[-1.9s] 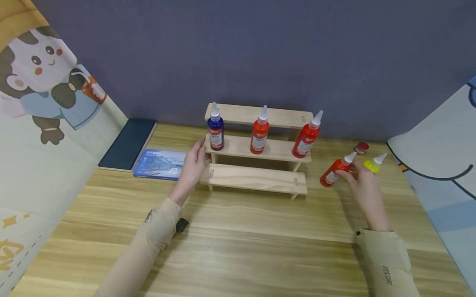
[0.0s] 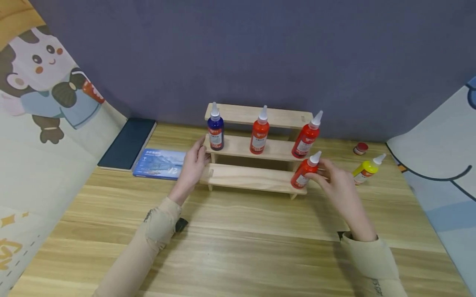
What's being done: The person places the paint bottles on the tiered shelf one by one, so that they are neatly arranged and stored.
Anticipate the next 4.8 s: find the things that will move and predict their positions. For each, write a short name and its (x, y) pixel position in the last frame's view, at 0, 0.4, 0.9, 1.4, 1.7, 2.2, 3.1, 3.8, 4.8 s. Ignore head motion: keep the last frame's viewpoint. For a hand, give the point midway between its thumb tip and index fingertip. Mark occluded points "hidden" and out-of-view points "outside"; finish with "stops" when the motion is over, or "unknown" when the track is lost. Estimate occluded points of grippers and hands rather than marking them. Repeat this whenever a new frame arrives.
right hand: (312, 170) (311, 171) (333, 160) (378, 151) (399, 150) (388, 161) (372, 168) stops

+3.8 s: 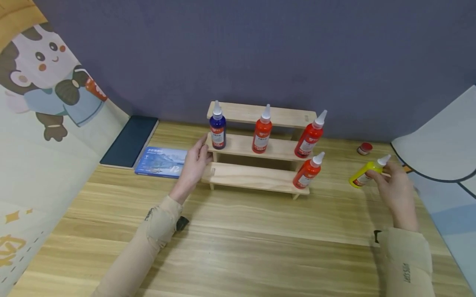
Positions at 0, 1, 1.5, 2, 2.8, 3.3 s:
yellow paint bottle: (368, 172) (367, 174) (358, 179) (343, 184) (301, 177) (265, 167)
right hand: (378, 169) (377, 172) (369, 180) (352, 184) (306, 179) (269, 164)

